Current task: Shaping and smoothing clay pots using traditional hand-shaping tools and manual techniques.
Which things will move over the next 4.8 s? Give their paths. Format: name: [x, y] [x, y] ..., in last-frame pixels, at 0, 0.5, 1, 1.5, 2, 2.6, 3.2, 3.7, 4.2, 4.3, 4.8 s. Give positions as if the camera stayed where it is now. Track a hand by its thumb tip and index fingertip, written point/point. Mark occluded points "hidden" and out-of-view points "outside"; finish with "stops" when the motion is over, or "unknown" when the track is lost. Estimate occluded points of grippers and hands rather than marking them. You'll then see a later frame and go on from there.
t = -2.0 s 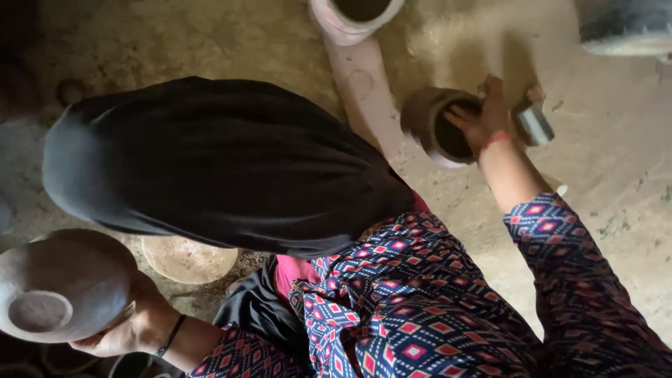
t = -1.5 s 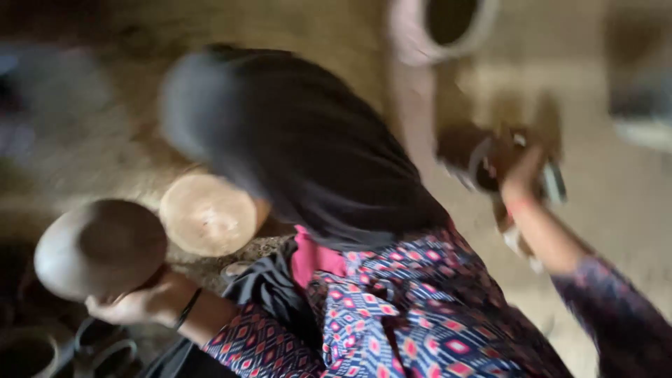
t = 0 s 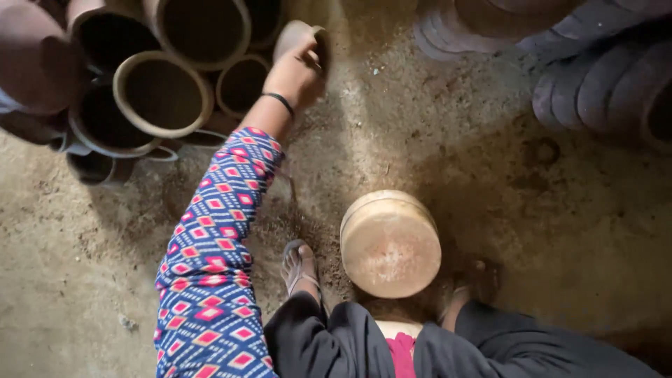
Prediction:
smoothed round clay pot: [300, 44] [290, 121] [290, 121] [290, 121] hidden hidden hidden hidden hidden hidden hidden
pinkish round clay pot: hidden hidden [318, 45] outside outside outside [429, 275] [431, 274] [425, 269] [425, 278] [421, 272]
ring-shaped scraping tool: hidden hidden hidden outside outside outside [467, 232] [470, 206] [466, 214] [470, 221] [489, 250]

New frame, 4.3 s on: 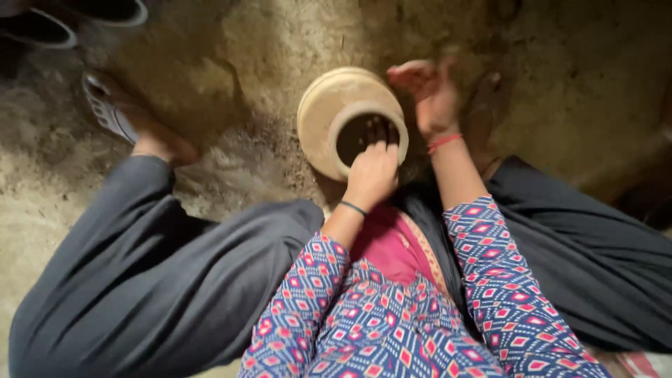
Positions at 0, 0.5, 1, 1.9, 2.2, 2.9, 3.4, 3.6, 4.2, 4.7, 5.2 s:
pinkish round clay pot: [368, 139] [364, 133] [412, 230] [420, 298] [418, 281] [433, 308] [428, 300] [424, 298] [419, 286] [418, 302] [407, 300]
ring-shaped scraping tool: [414, 58] [432, 98] [473, 282] [451, 247] [473, 290] [490, 338] [452, 252] [422, 234] [479, 331] [474, 328] [454, 272]
left hand: [390, 162]/[391, 152] [386, 158]/[388, 148] [368, 245]/[410, 201] [408, 356]/[447, 338] [430, 359]/[440, 287] outside/[450, 280] [423, 358]/[459, 341] [417, 338]/[451, 326] [372, 296]/[402, 236] outside/[437, 276] [413, 356]/[442, 334]
right hand: [448, 53]/[405, 61] [447, 102]/[423, 90] [465, 279]/[490, 234] [455, 263]/[425, 237] [469, 295]/[460, 246] [474, 343]/[482, 300] [462, 263]/[426, 235] [432, 242]/[402, 232] [460, 335]/[469, 291] [458, 341]/[461, 297] [467, 288]/[434, 243]

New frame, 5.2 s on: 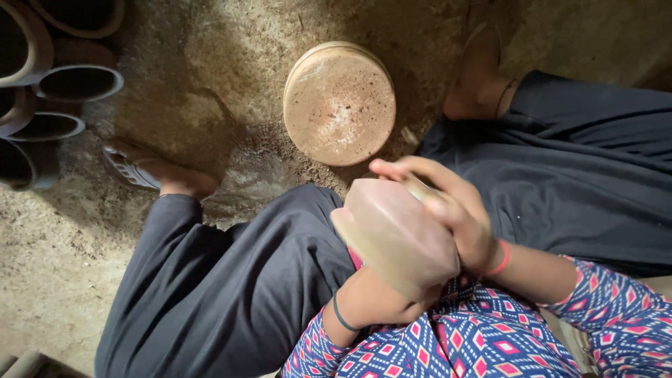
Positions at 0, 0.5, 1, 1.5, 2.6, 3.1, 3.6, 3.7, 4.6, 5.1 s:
pinkish round clay pot: [395, 235] [384, 223] [401, 230] [396, 229] [402, 263] [414, 246] [394, 229] [399, 233] [404, 256] [379, 226]
ring-shaped scraping tool: [422, 191] [437, 213] [453, 220] [474, 250] [478, 262] [393, 177] [465, 273] [477, 272] [440, 207] [449, 262]
left hand: [432, 288]/[453, 259] [402, 289]/[403, 189] [386, 281]/[417, 196] [335, 245]/[377, 203] [602, 251]/[609, 186] [439, 276]/[459, 238] [324, 223]/[375, 195] [332, 232]/[384, 203] [448, 293]/[449, 230] [321, 241]/[369, 193]
right hand: [434, 203]/[398, 169] [427, 222]/[413, 170] [440, 233]/[428, 180] [462, 262]/[447, 208] [474, 279]/[447, 230] [399, 183]/[371, 177] [453, 283]/[445, 216] [453, 279]/[455, 229] [441, 228]/[405, 182] [436, 266]/[429, 217]

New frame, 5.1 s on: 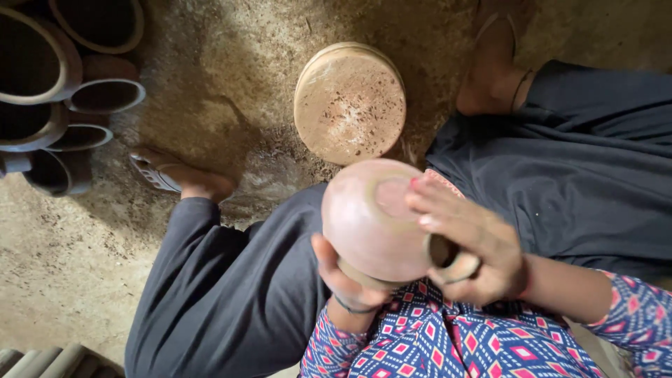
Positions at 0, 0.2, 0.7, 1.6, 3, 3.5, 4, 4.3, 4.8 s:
pinkish round clay pot: [380, 223] [392, 227] [380, 242] [378, 232] [385, 213] [386, 215] [390, 216] [369, 217] [381, 216]
ring-shaped scraping tool: [452, 257] [489, 239] [415, 269] [427, 259] [433, 262] [441, 255] [449, 256] [428, 254] [449, 259]
left hand: [323, 240]/[372, 190] [312, 243]/[374, 188] [329, 279]/[386, 195] [329, 269]/[379, 194] [324, 217]/[380, 185] [328, 210]/[380, 183] [333, 221]/[385, 188] [366, 266]/[383, 185] [355, 242]/[387, 186]
right hand: [439, 262]/[428, 212] [464, 241]/[455, 183] [392, 295]/[396, 226] [407, 293]/[402, 221] [417, 286]/[409, 226] [428, 272]/[412, 217] [428, 276]/[419, 221] [413, 277]/[400, 219] [432, 272]/[420, 222]

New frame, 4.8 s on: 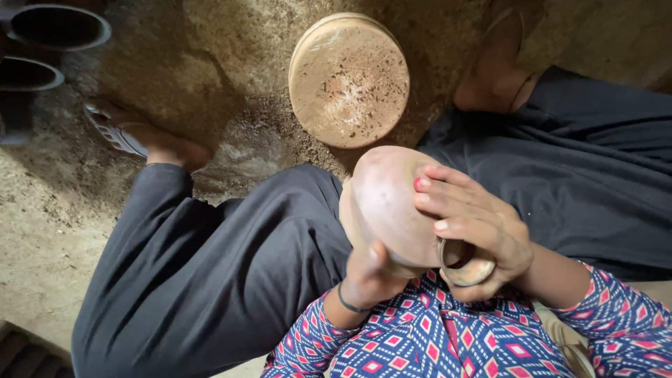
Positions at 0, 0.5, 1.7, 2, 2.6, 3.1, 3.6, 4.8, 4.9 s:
ring-shaped scraping tool: [466, 260] [468, 257] [461, 259] [451, 260] [439, 239] [468, 251] [461, 253] [447, 236] [451, 256]
left hand: [366, 236]/[395, 178] [337, 211]/[392, 181] [441, 286]/[429, 207] [373, 250]/[406, 182] [422, 266]/[431, 232] [421, 287]/[419, 197] [342, 221]/[392, 171] [432, 272]/[442, 222] [431, 270]/[441, 223]
right hand: [443, 272]/[443, 220] [443, 275]/[441, 218] [436, 274]/[435, 220] [432, 272]/[429, 215] [420, 256]/[422, 198] [442, 261]/[446, 211] [438, 271]/[439, 211] [429, 250]/[430, 194] [432, 266]/[434, 207]

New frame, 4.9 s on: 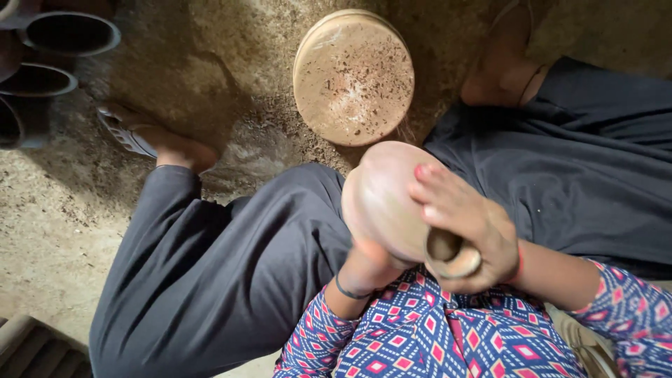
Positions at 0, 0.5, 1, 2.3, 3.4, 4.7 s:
pinkish round clay pot: [393, 202] [389, 204] [389, 191] [406, 198] [413, 206] [396, 207]
ring-shaped scraping tool: [453, 252] [449, 207] [456, 231] [472, 307] [458, 317] [458, 265]
left hand: [435, 266]/[444, 219] [437, 264]/[454, 236] [394, 238]/[404, 169] [322, 202]/[399, 170] [360, 221]/[418, 179] [377, 239]/[417, 192]
right hand: [434, 262]/[434, 202] [434, 228]/[422, 174] [433, 247]/[428, 197] [475, 320]/[449, 253] [448, 314]/[429, 262] [435, 271]/[443, 224]

